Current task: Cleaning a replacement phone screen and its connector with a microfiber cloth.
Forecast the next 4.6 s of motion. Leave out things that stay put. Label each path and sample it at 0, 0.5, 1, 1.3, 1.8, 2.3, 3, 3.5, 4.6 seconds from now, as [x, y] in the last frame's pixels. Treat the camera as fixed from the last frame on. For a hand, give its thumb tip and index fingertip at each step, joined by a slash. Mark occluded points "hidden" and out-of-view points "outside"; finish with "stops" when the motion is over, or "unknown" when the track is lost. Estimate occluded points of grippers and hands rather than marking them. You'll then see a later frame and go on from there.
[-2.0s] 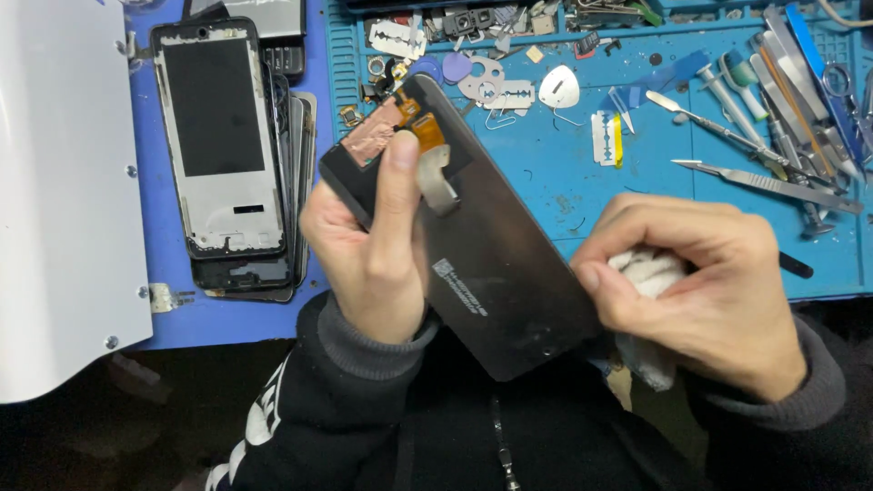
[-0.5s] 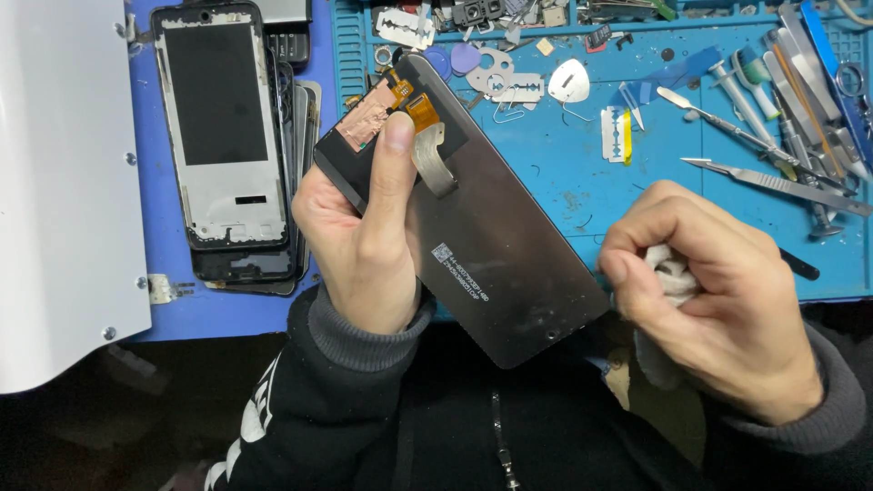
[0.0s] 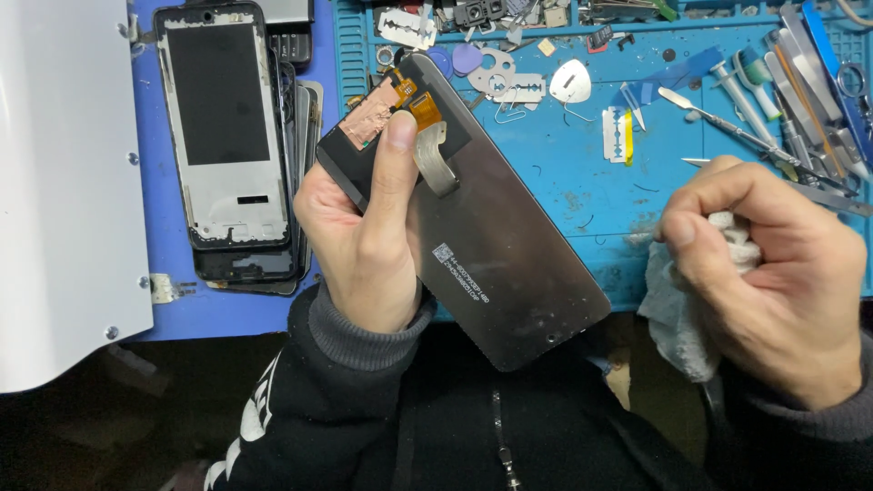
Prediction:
black phone screen with flex cable: [464, 213] [489, 231] [497, 235] [509, 246] [524, 259] [540, 282] [553, 372] [578, 416] [598, 421]
white microfiber cloth: [689, 286] [699, 307] [678, 301] [665, 283] [658, 265] [665, 260] [680, 285] [744, 322] [783, 293]
left hand: [402, 137]/[414, 110] [445, 148]/[452, 189] [459, 154]/[472, 142] [477, 168]/[487, 181] [499, 182]/[496, 175] [536, 212]/[543, 196] [568, 306]/[580, 295] [599, 365]/[600, 364] [622, 368]/[620, 369]
right hand: [668, 230]/[675, 233] [626, 295]/[615, 279] [610, 293]/[608, 287] [604, 258]/[604, 257] [603, 238]/[603, 234] [608, 229]/[611, 226] [629, 266]/[628, 257] [686, 310]/[670, 309] [767, 261]/[757, 278]

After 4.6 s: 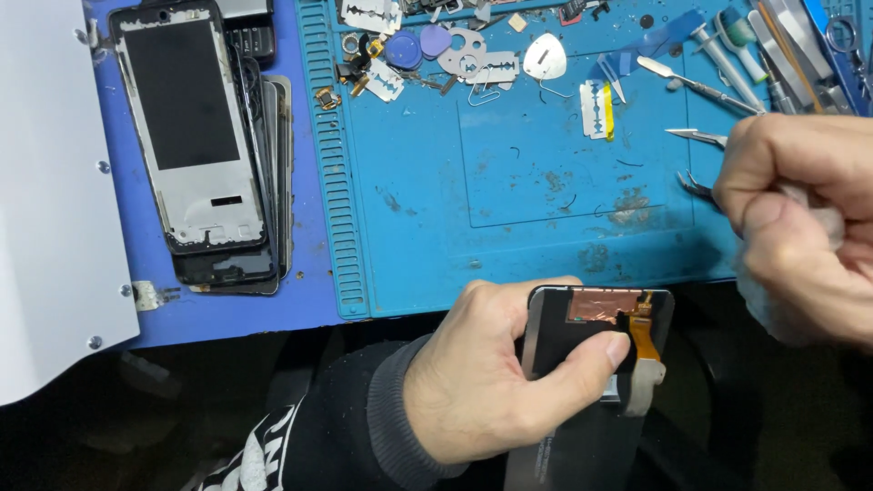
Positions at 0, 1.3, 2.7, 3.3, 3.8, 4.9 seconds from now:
black phone screen with flex cable: [584, 406] [425, 130] [474, 164] [543, 215] [685, 109] [542, 358]
white microfiber cloth: [784, 259] [645, 288] [682, 263] [676, 262] [822, 169] [714, 257]
left hand: [608, 350]/[607, 351] [443, 135]/[454, 175] [523, 182]/[515, 189] [567, 236]/[562, 236] [565, 283]/[526, 78] [529, 294]/[616, 245]
right hand: [767, 225]/[755, 245] [645, 224]/[638, 217] [626, 239]/[627, 229] [674, 173]/[655, 182] [709, 200]/[737, 224] [641, 228]/[626, 208]

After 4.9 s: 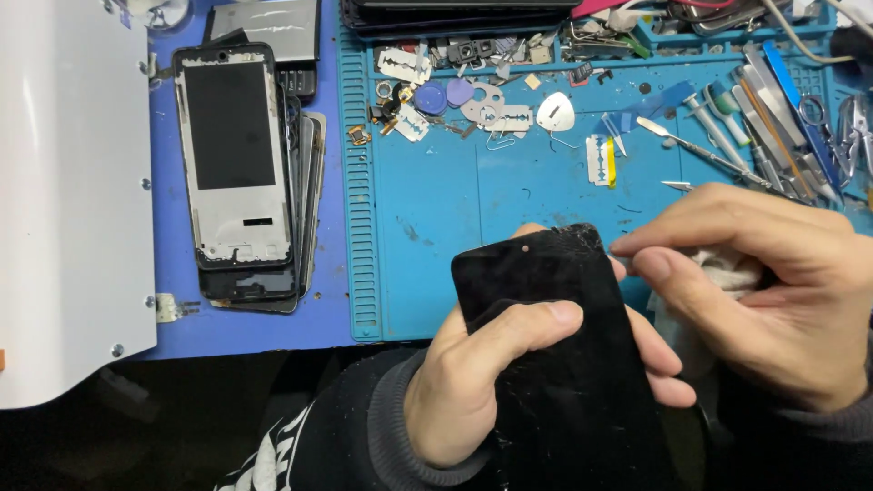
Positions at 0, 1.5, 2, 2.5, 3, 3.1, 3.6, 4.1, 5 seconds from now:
black phone screen with flex cable: [562, 375] [588, 404] [582, 398] [580, 395] [584, 399] [584, 400] [584, 403] [586, 404] [580, 398]
white microfiber cloth: [709, 293] [694, 283] [684, 271] [694, 280] [694, 287] [694, 288] [690, 291] [691, 290] [701, 296]
left hand: [553, 316]/[626, 277] [602, 355]/[640, 304] [590, 340]/[647, 285] [583, 340]/[640, 318] [588, 347]/[652, 315] [592, 347]/[638, 325] [589, 355]/[664, 330] [590, 358]/[659, 334] [585, 342]/[637, 304]
right hand: [645, 266]/[632, 247] [629, 275]/[627, 273] [630, 251]/[625, 249] [636, 242]/[621, 245] [634, 259]/[623, 259] [633, 261]/[621, 261] [630, 267]/[626, 265] [635, 267]/[627, 264] [649, 256]/[619, 261]

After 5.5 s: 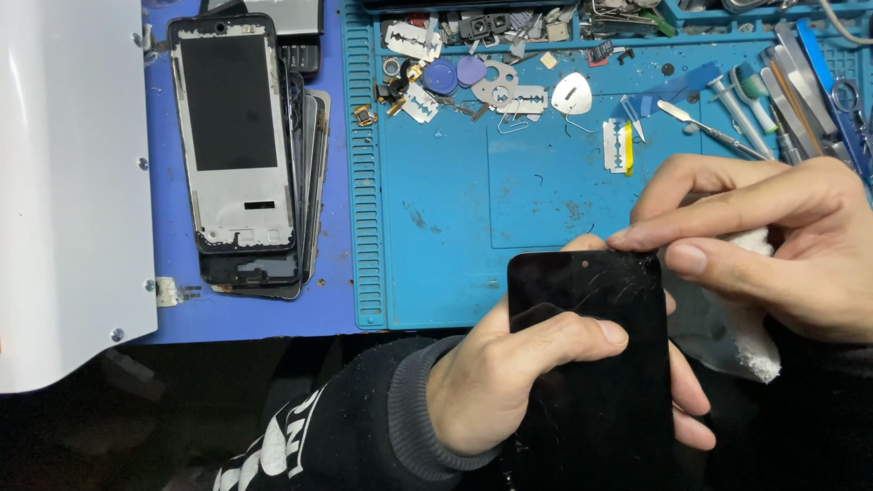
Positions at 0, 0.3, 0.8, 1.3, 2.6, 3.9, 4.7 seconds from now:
left hand: [597, 330]/[651, 301] [597, 331]/[661, 282] [604, 338]/[656, 306] [606, 344]/[654, 312] [606, 346]/[662, 303] [606, 351]/[648, 312] [608, 350]/[644, 315]
right hand: [677, 261]/[632, 246] [663, 269]/[627, 247] [660, 270]/[638, 251] [660, 271]/[640, 249] [682, 298]/[630, 227] [678, 293]/[649, 249] [678, 290]/[646, 227]

